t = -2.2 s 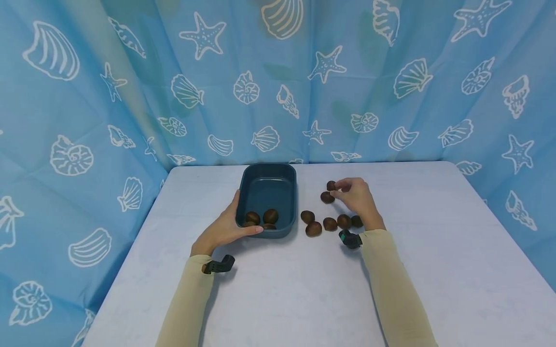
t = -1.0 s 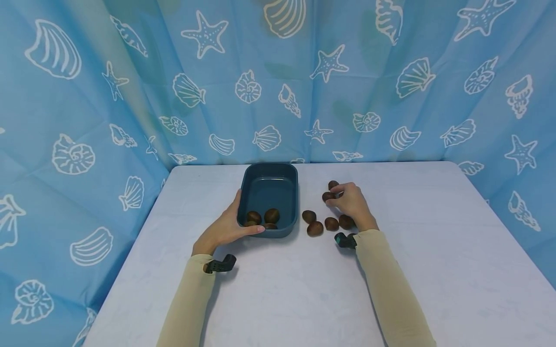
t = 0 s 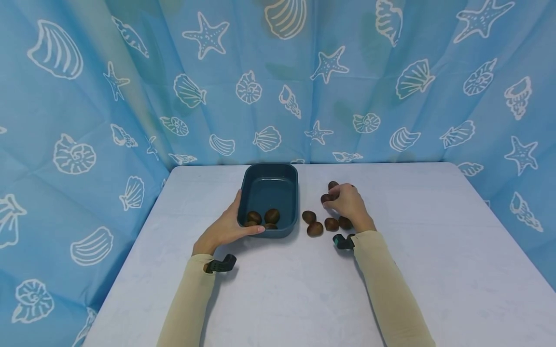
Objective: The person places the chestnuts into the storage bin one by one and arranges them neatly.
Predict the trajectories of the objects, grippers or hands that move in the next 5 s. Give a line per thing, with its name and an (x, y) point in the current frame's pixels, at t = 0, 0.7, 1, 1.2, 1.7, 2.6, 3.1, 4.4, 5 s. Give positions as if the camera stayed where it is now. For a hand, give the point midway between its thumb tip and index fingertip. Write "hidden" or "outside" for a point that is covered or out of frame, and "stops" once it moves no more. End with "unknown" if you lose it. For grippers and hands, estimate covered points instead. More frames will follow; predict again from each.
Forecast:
brown chestnut: (328, 200) (317, 191) (310, 189) (307, 190) (296, 196) (284, 210) (284, 214) (283, 223) (283, 223)
right hand: (330, 198) (321, 190) (315, 189) (311, 189) (299, 195) (287, 210) (286, 213) (290, 204) (342, 176)

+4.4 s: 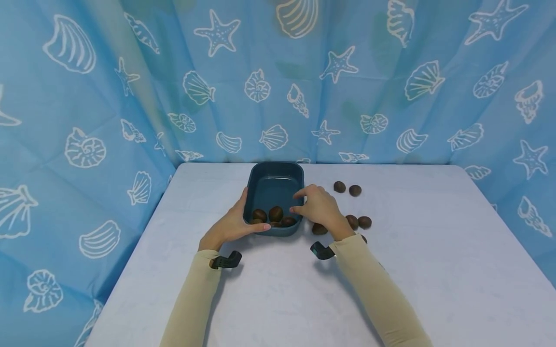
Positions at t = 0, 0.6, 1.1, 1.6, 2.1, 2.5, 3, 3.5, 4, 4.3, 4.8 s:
brown chestnut: (354, 191) (354, 191) (354, 191) (355, 190) (354, 191) (353, 194) (351, 193) (341, 186) (327, 183) (318, 185) (304, 194)
right hand: (296, 203) (349, 176) (360, 182) (357, 189) (354, 191) (353, 194) (351, 193) (343, 187) (330, 183) (321, 185) (305, 193)

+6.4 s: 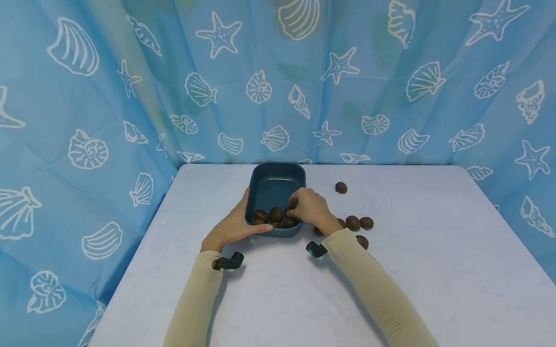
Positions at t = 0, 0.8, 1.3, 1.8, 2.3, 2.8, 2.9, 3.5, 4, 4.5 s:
brown chestnut: (341, 188) (341, 188) (341, 188) (340, 188) (341, 187) (340, 188) (340, 188) (330, 185) (317, 178) (298, 175)
right hand: (291, 207) (331, 176) (345, 177) (344, 182) (343, 186) (342, 189) (341, 188) (332, 184) (320, 178) (301, 173)

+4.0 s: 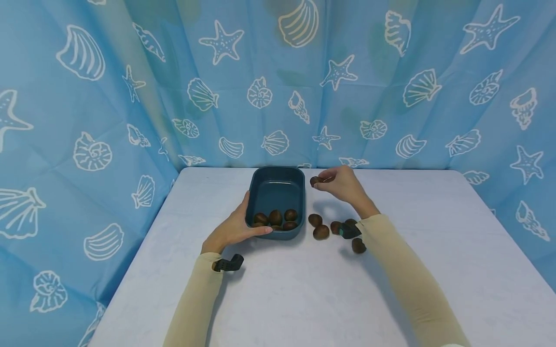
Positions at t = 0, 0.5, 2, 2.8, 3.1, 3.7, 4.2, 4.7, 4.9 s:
brown chestnut: (316, 181) (298, 178) (265, 201) (267, 208) stops
right hand: (319, 182) (301, 176) (269, 201) (272, 201) (282, 193) (333, 194) (357, 203) (365, 215) (364, 220)

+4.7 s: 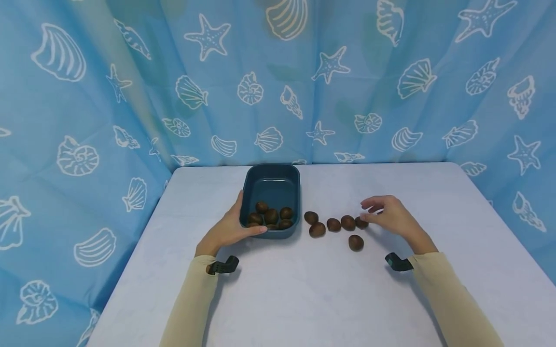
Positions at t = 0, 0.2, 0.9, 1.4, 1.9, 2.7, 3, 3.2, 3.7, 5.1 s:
brown chestnut: (361, 222) (361, 222) (361, 222) (365, 217) (359, 207) (332, 193) (321, 188) (312, 186) (297, 187) (287, 203)
right hand: (361, 211) (361, 215) (360, 221) (364, 216) (359, 207) (336, 193) (324, 189) (316, 187) (300, 187) (290, 200)

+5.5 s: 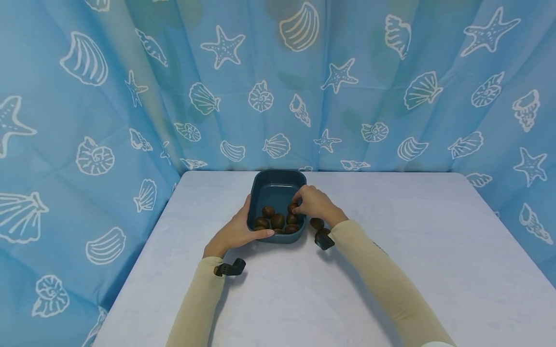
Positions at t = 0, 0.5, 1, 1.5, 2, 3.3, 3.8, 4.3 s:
brown chestnut: (317, 224) (317, 224) (317, 224) (317, 224) (316, 223) (317, 218) (314, 207) (310, 201)
right hand: (296, 206) (301, 197) (318, 203) (320, 213) (321, 217) (320, 215) (317, 206) (313, 199)

